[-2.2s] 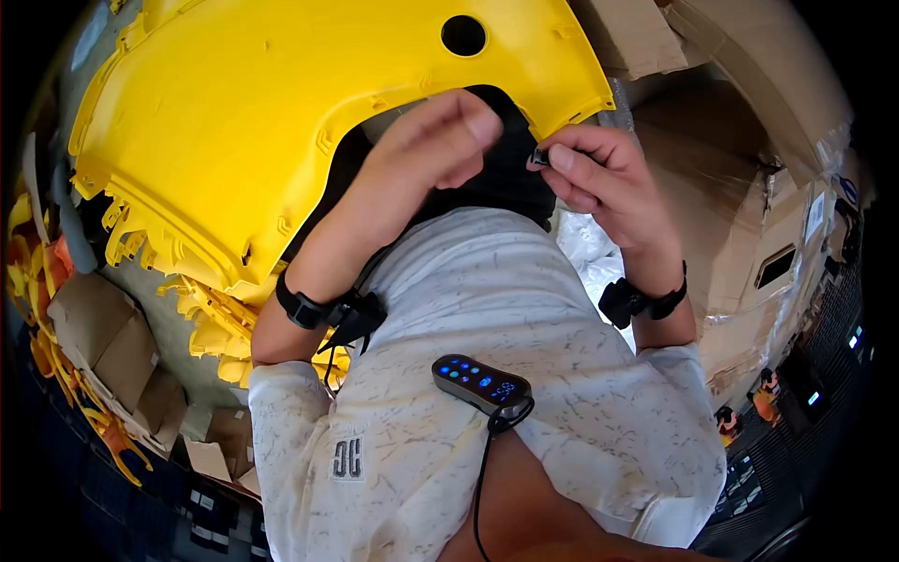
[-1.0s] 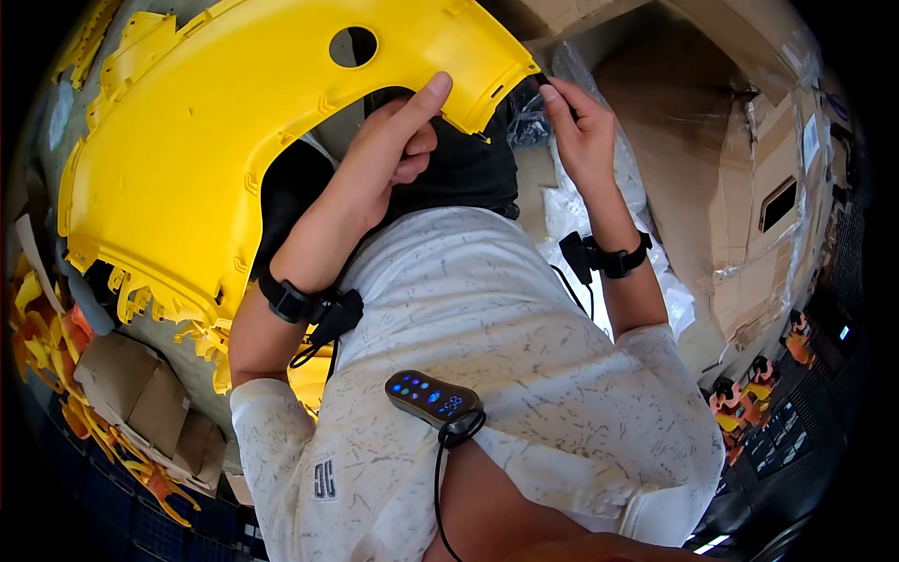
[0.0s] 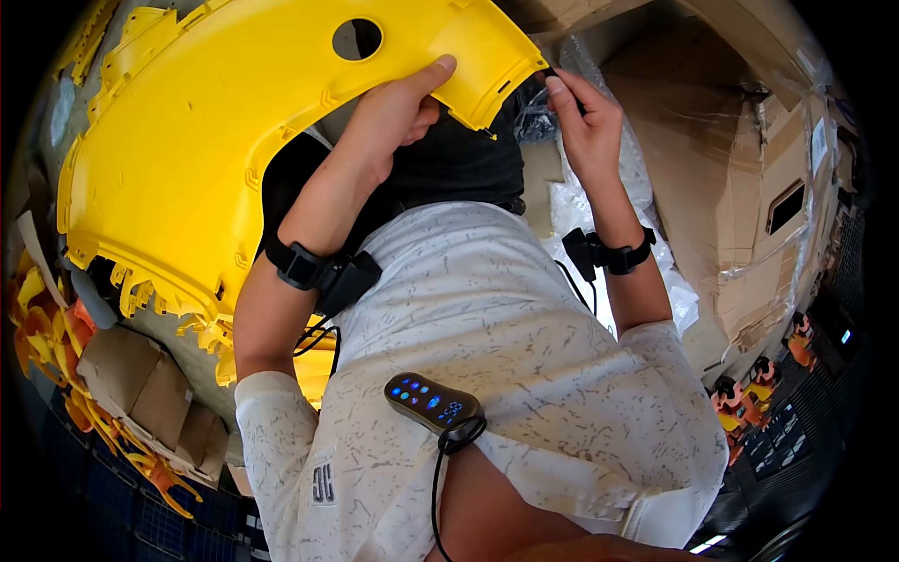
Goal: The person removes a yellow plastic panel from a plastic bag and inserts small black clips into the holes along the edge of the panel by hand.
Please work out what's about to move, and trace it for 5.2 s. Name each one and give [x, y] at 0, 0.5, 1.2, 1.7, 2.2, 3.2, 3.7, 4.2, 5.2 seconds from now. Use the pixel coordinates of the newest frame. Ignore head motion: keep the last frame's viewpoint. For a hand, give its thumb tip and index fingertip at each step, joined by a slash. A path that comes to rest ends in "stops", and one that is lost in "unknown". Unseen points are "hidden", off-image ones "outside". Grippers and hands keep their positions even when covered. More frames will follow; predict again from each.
right hand: [551, 81]/[549, 73] [544, 79]/[547, 72] [542, 77]/[548, 73] [549, 83]/[552, 77] [544, 74]/[547, 69] [543, 82]/[547, 70] [541, 81]/[538, 71] [534, 72]/[524, 65] [526, 72]/[527, 64]

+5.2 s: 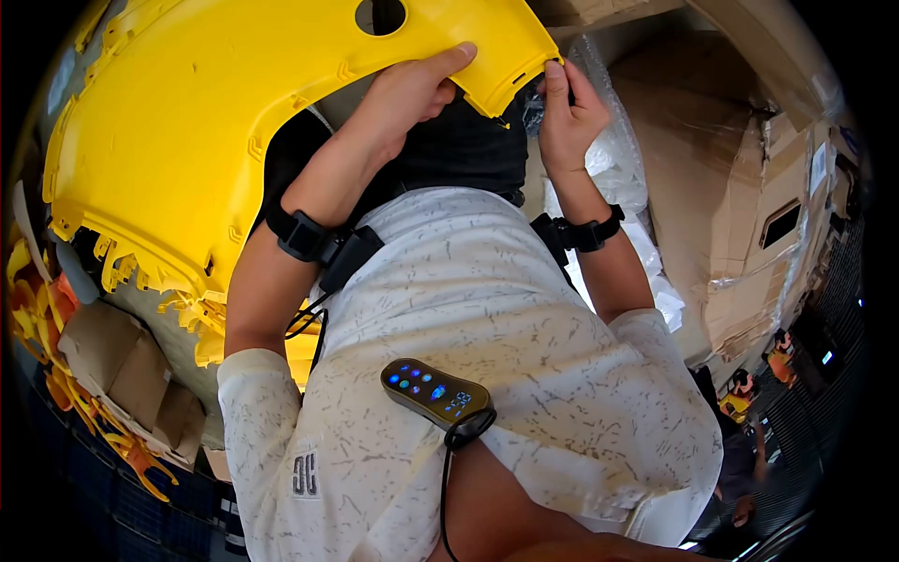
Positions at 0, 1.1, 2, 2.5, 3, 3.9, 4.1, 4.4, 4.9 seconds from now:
yellow plastic panel with round hole: [225, 91] [225, 97] [247, 70] [210, 66] [134, 49] [140, 210] [124, 213] [152, 189] [144, 207]
left hand: [474, 50]/[464, 67] [478, 48]/[467, 69] [445, 104]/[458, 119] [248, 269]/[210, 255] [167, 289]/[159, 283] [103, 293]/[110, 275] [102, 296]/[108, 275] [124, 265]/[132, 268] unknown
right hand: [545, 63]/[546, 55] [568, 65]/[564, 52] [574, 48]/[563, 48] [643, 10]/[627, 15] unknown

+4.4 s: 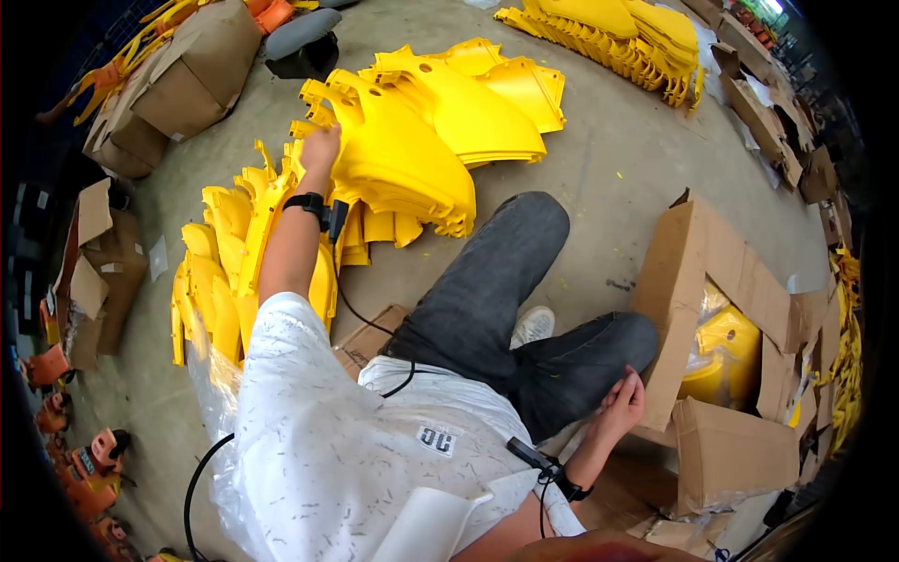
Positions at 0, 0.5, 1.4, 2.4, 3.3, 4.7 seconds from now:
yellow plastic panel with round hole: [723, 354] [723, 354] [723, 354] [719, 346] [728, 376] [685, 407]
clear plastic bag: hidden hidden [744, 461] [706, 318] [738, 358] [679, 485]
left hand: [346, 129]/[338, 134] [488, 117]/[476, 166] [634, 553]/[683, 518] [673, 233]/[678, 233] [685, 236]/[688, 241] [666, 329]/[662, 327]
right hand: [633, 371]/[626, 364] [636, 370]/[622, 361] [650, 445]/[636, 427] [732, 331]/[731, 337] [776, 377]/[772, 376] [644, 505]/[643, 487]

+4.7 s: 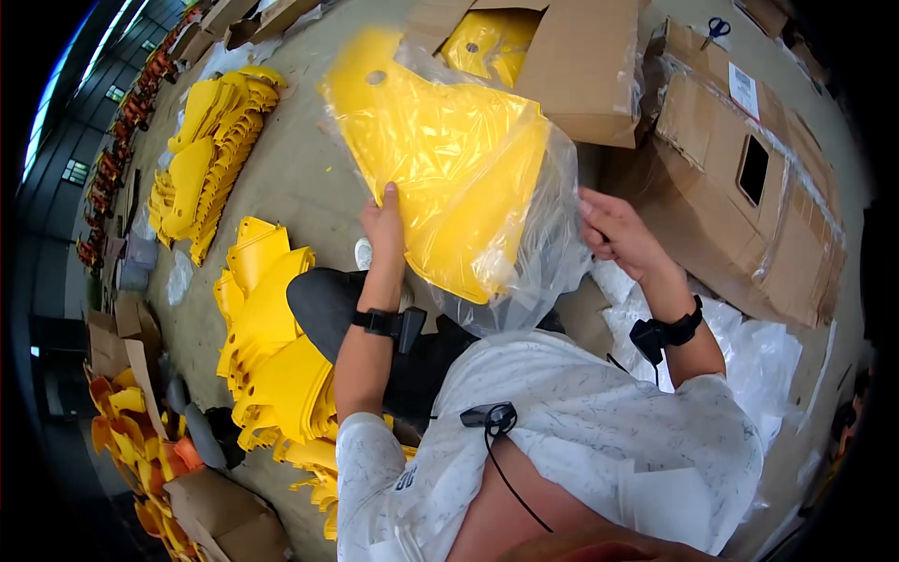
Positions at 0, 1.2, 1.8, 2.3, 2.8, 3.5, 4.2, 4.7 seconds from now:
yellow plastic panel with round hole: [449, 169] [410, 192] [394, 189] [381, 99] [379, 97] [438, 122] [350, 161] [356, 325]
clear plastic bag: [492, 204] [451, 212] [500, 194] [492, 122] [508, 99] [818, 246] [691, 347] hidden
left hand: [396, 182]/[401, 181] [334, 228]/[338, 222] [263, 241]/[274, 244] [247, 235]/[262, 229] [252, 267]/[269, 256] [263, 238]/[280, 235] [245, 277]/[262, 269] [277, 389]/[299, 389]
right hand: [590, 194]/[572, 192] [566, 199]/[566, 209] [652, 169]/[654, 183] [682, 187]/[673, 190] [568, 214]/[556, 201] [864, 313]/[862, 313] [850, 213]/[850, 194] [520, 201]/[492, 225]

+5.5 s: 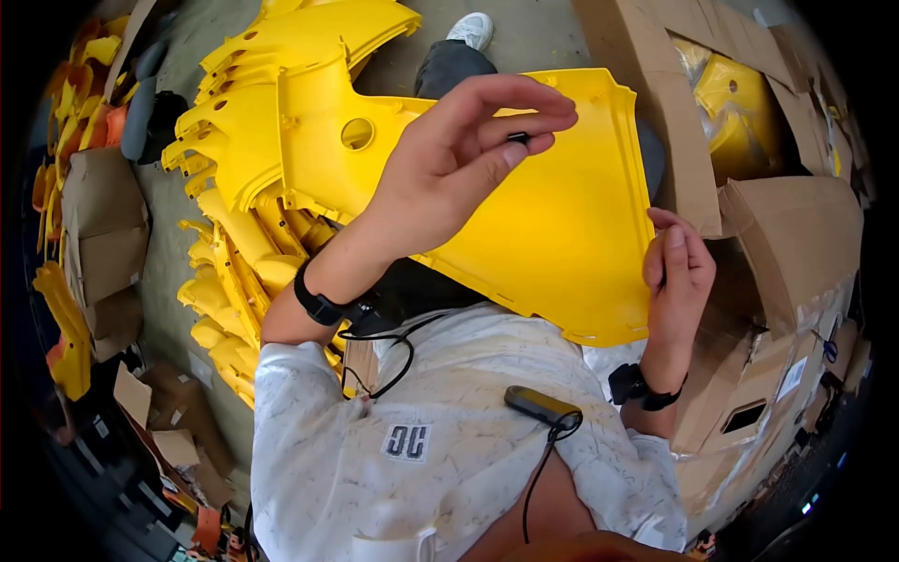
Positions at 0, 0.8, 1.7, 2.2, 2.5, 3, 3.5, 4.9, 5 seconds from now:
yellow plastic panel with round hole: [520, 225] [550, 214] [569, 215] [576, 217] [575, 217] [580, 219] [586, 226] [591, 237] [592, 238]
small black clip: [518, 138] [605, 85] [614, 95] [616, 97] hidden hidden hidden hidden hidden
left hand: [524, 145]/[546, 91] [602, 79]/[605, 60] [617, 87]/[622, 77] [617, 89]/[620, 77] [624, 95]/[625, 77] [629, 103]/[625, 88] [622, 100]/[618, 85] [626, 106]/[619, 93] [624, 105]/[617, 93]
right hand: [676, 223]/[650, 211] [708, 241]/[695, 227] [707, 244]/[693, 231] [705, 246]/[692, 233] [705, 247]/[692, 234] [709, 250]/[697, 236] [711, 252]/[699, 237] unknown

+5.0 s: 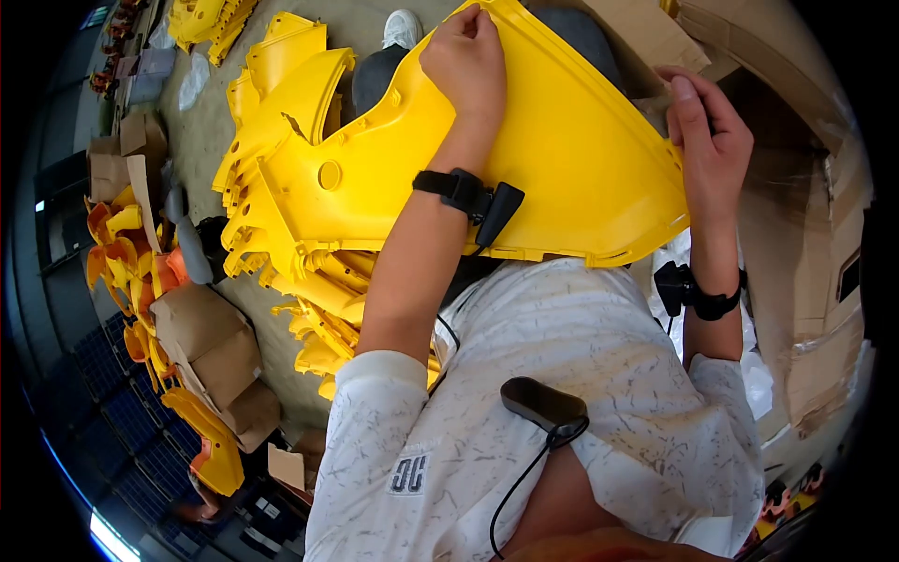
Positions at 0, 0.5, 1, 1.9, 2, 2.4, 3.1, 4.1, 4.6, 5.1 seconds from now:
yellow plastic panel with round hole: [527, 152] [523, 152] [523, 148] [522, 155] [522, 153] [508, 153] [487, 141] [503, 142] [446, 113] [525, 180]
handful of small black clips: hidden hidden hidden hidden hidden hidden hidden [655, 137] [621, 99] [651, 130]
left hand: [488, 10]/[477, 5] [483, 11]/[472, 8] [478, 12]/[470, 11] [485, 16]/[475, 13] [484, 17]/[473, 14] [480, 8]/outside [483, 11]/[480, 8] outside [551, 265]/[540, 243] [400, 86]/[406, 39]
right hand: [678, 83]/[662, 71] [677, 85]/[665, 71] [676, 87]/[662, 74] [686, 83]/[669, 67] [689, 80]/[673, 64] [680, 89]/[666, 76] [667, 84]/[652, 79] [656, 85]/[610, 84] [628, 66]/[580, 62] [649, 82]/[611, 73]

